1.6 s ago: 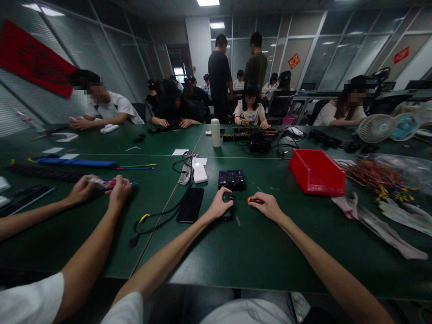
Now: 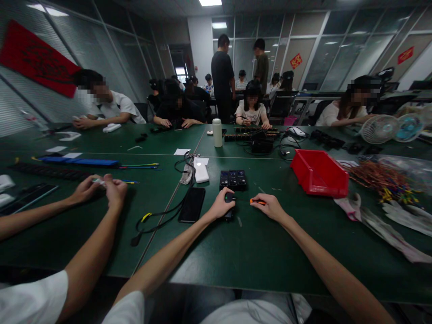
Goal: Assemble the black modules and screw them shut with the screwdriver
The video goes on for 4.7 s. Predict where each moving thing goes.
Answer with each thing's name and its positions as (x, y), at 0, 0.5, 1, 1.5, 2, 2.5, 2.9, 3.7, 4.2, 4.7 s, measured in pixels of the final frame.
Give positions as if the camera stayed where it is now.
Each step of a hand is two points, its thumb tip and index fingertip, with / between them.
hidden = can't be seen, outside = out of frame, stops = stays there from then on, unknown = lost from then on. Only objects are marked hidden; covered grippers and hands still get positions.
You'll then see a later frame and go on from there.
black module: (229, 205) (229, 205) (230, 203) (234, 206) (237, 207) (239, 208) (238, 204) (238, 203) (237, 203) (234, 199)
left hand: (233, 203)/(235, 194) (233, 202)/(234, 194) (231, 198)/(231, 190) (233, 197)/(234, 192) (235, 198)/(238, 193) (242, 205)/(242, 195) (243, 206)/(241, 192) (244, 205)/(240, 193) (243, 204)/(239, 192) (232, 191)/(230, 185)
right hand: (253, 205)/(253, 203) (252, 204)/(252, 204) (254, 198)/(254, 200) (251, 200)/(251, 201) (246, 201)/(244, 203) (243, 209)/(244, 204) (244, 209)/(245, 202) (244, 210)/(246, 204) (243, 209)/(244, 201) (243, 209)/(242, 202)

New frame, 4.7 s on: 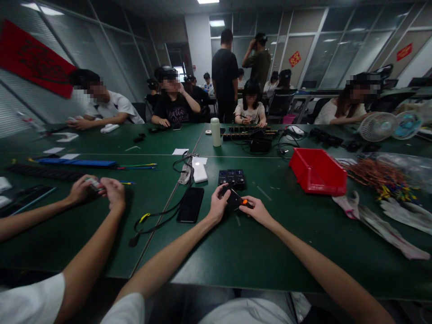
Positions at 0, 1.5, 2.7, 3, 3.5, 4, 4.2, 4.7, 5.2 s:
black module: (232, 199) (237, 198) (240, 201) (240, 202) (230, 194) (223, 191) stops
orange and black screwdriver: (246, 202) (253, 193) (254, 193) (253, 193) (253, 193) (250, 196) (250, 199) stops
left hand: (229, 191)/(228, 185) (239, 201)/(236, 195) (242, 204)/(242, 197) (241, 204)/(242, 194) (236, 197)/(229, 181) (228, 194)/(222, 181) stops
right hand: (240, 208)/(240, 201) (250, 198)/(247, 192) (252, 196)/(248, 195) (251, 196)/(247, 192) (252, 195)/(251, 194) (251, 200)/(248, 197) (249, 203)/(250, 199) stops

